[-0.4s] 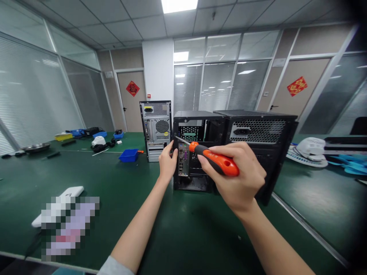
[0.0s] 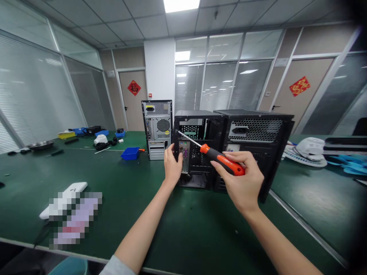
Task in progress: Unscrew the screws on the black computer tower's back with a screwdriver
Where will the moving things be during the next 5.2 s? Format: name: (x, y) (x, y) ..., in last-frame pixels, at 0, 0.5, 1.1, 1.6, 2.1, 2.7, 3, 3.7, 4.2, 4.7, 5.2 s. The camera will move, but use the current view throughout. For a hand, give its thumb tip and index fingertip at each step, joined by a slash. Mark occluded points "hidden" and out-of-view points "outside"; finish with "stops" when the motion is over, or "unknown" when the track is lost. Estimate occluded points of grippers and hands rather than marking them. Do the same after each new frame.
orange and black screwdriver: (213, 155) (213, 170) (212, 174) (215, 173) (210, 177) (205, 185) (204, 186) (204, 184) (206, 180) (208, 183) (192, 207)
small metal screw: hidden hidden hidden hidden (172, 164) (169, 168) (168, 168) (169, 170) (173, 172) (175, 176) hidden
left hand: (180, 154)/(175, 144) (218, 188)/(220, 186) unknown
right hand: (215, 161)/(226, 160) (223, 175)/(230, 175) (220, 177)/(224, 176) (224, 177)/(228, 177) (218, 182)/(219, 176) (213, 192)/(216, 187) (211, 192)/(214, 187) (210, 192)/(215, 183) (214, 184)/(221, 177) (220, 188)/(230, 181) (197, 216)/(194, 217)

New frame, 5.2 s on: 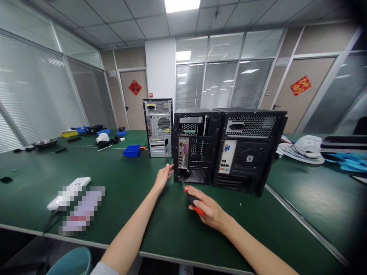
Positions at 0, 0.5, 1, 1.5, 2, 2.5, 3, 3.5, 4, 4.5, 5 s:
orange and black screwdriver: (190, 196) (180, 195) (180, 193) (179, 195) (174, 196) stops
right hand: (194, 204)/(191, 203) (181, 212)/(175, 205) (181, 208)/(176, 205) (179, 209)/(174, 204) (172, 217)/(163, 215) (173, 217)/(166, 222) (167, 215)/(168, 217) (165, 214)/(168, 216) (168, 232)/(167, 217) stops

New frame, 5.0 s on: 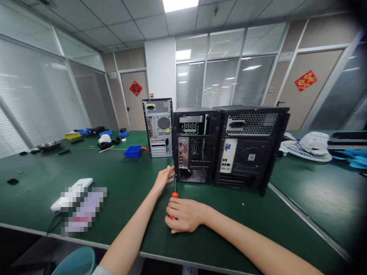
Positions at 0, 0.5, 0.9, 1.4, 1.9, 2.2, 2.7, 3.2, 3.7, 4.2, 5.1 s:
right hand: (170, 234)/(166, 220) (167, 235)/(166, 220) (167, 234)/(166, 220) (166, 230)/(165, 217) (166, 225)/(171, 223) (163, 226)/(169, 222) (161, 230)/(167, 219) (169, 233)/(167, 224) (171, 228)/(169, 222) (171, 217)/(168, 221) (169, 217)/(164, 217)

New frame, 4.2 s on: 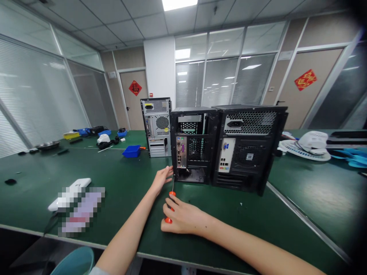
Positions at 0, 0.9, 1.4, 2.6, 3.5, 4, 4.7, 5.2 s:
left hand: (169, 165)/(174, 167) (169, 167)/(174, 167) (169, 166)/(174, 167) (169, 166)/(174, 167) (170, 167)/(174, 167) (169, 167)/(174, 168) (169, 169)/(171, 171) (174, 192)/(177, 195)
right hand: (168, 217)/(165, 221) (166, 217)/(161, 217) (166, 214)/(161, 214) (166, 209)/(166, 211) (167, 225)/(165, 221) (167, 219)/(163, 218) (162, 222)/(163, 213) (164, 222)/(166, 212)

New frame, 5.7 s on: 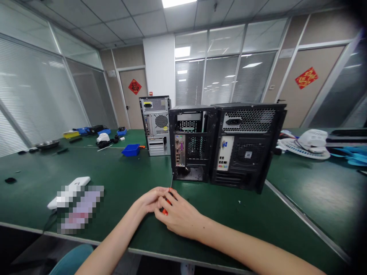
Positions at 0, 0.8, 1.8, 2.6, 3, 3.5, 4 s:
left hand: (171, 194)/(174, 193) (174, 189)/(175, 193) (174, 186)/(172, 192) (172, 185)/(175, 192) (172, 192)/(178, 193) stops
right hand: (162, 216)/(157, 210) (168, 213)/(170, 217) (166, 211)/(170, 216) (167, 211)/(172, 217) (168, 209)/(171, 216) (167, 207)/(171, 213) (165, 210)/(169, 211)

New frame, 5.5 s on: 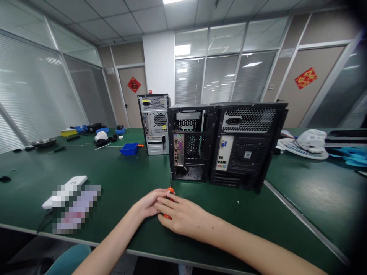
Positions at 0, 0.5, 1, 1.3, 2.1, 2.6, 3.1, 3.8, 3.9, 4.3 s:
left hand: (171, 194)/(171, 193) (171, 192)/(171, 193) (171, 190)/(169, 192) (171, 189)/(170, 192) (171, 189)/(169, 193) (172, 189)/(169, 194) (170, 186)/(170, 194) (166, 181)/(172, 193) (165, 181)/(172, 192) (167, 185)/(175, 192)

